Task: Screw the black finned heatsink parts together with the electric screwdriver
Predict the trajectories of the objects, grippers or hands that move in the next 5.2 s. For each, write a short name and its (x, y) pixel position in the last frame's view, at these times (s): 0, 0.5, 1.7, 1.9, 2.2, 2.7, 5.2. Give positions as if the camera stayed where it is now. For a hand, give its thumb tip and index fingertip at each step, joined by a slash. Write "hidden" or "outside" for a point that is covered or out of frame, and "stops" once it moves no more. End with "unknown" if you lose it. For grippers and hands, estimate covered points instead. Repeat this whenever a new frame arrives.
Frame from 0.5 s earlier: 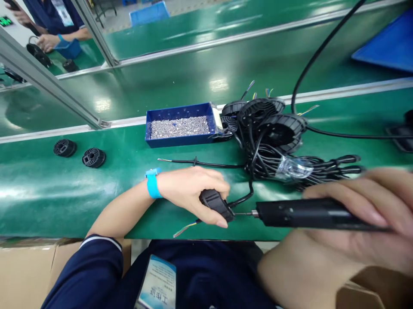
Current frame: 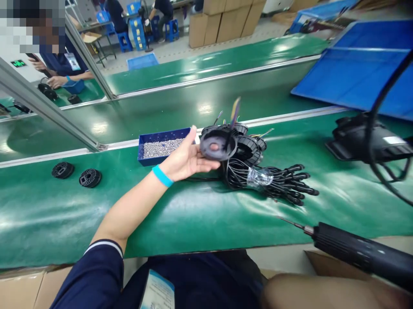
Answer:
black electric screwdriver: hidden (316, 229) hidden hidden (206, 182) (216, 179) (211, 162)
black finned heatsink with cable: (217, 144) (207, 142) stops
round black finned heatsink: (90, 179) (90, 179) (143, 195) (143, 199) (157, 203) (186, 199) (192, 196)
black power cable: (197, 179) (190, 179) hidden hidden (188, 189) (202, 189) (206, 190)
left hand: (196, 126)/(220, 152) (189, 185)/(185, 173) (156, 207)/(137, 179) (153, 210)/(140, 179) (163, 219)/(164, 180) (188, 215)/(194, 192) (172, 161)/(173, 157)

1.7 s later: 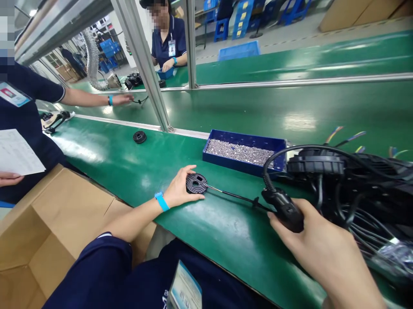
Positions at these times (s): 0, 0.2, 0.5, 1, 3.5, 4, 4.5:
black electric screwdriver: hidden hidden (284, 210) (312, 216) (344, 193) hidden hidden
round black finned heatsink: (196, 184) (197, 187) (212, 199) (247, 213) (258, 215) stops
black power cable: hidden hidden (252, 205) (279, 215) (289, 220) stops
left hand: (203, 201)/(195, 167) (200, 202)/(200, 168) (209, 216)/(227, 181) (243, 230)/(261, 212) (243, 166)/(244, 162) (230, 150)/(230, 150) (255, 172)/(253, 168)

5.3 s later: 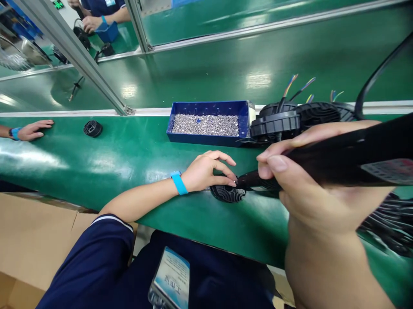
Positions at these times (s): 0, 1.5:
black electric screwdriver: (336, 161) (343, 155)
right hand: (261, 158)/(286, 147) (262, 150)/(283, 144)

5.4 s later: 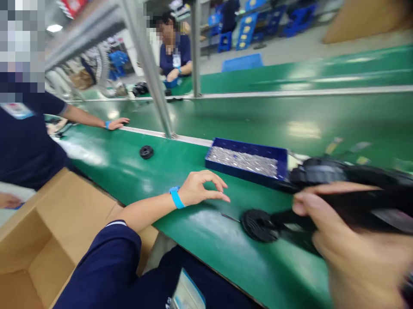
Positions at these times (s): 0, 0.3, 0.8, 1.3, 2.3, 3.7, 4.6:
black electric screwdriver: (352, 215) outside (395, 259) (394, 258) (364, 247) (381, 254) outside
round black finned heatsink: (259, 226) (269, 227) (264, 222) (264, 222) (264, 224) (259, 223) (270, 227)
left hand: (227, 199)/(218, 191) (276, 250)/(266, 233) (275, 250)/(266, 235) (276, 249)/(271, 239) (275, 261)/(288, 238) (239, 168)/(244, 165) (276, 230)/(277, 220)
right hand: (292, 195)/(314, 198) (319, 188)/(330, 189) (381, 246)/outside (348, 235)/(385, 229) (322, 219)/(350, 217) (300, 225)/(323, 216) (325, 219)/(346, 213)

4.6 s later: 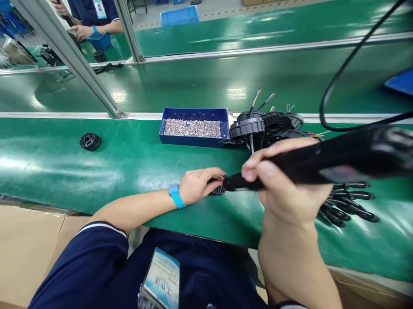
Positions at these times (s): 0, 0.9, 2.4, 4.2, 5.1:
black electric screwdriver: (319, 163) (311, 162) (263, 160) outside outside
round black finned heatsink: (216, 186) (215, 181) (219, 186) (200, 160) (203, 168)
left hand: (223, 182)/(223, 173) (225, 181)/(220, 169) (223, 206)/(224, 173) (201, 134)/(202, 129) (211, 164)/(213, 158)
right hand: (253, 165)/(266, 155) (289, 151)/(306, 141) (254, 143)/(271, 145) outside (406, 241)/outside

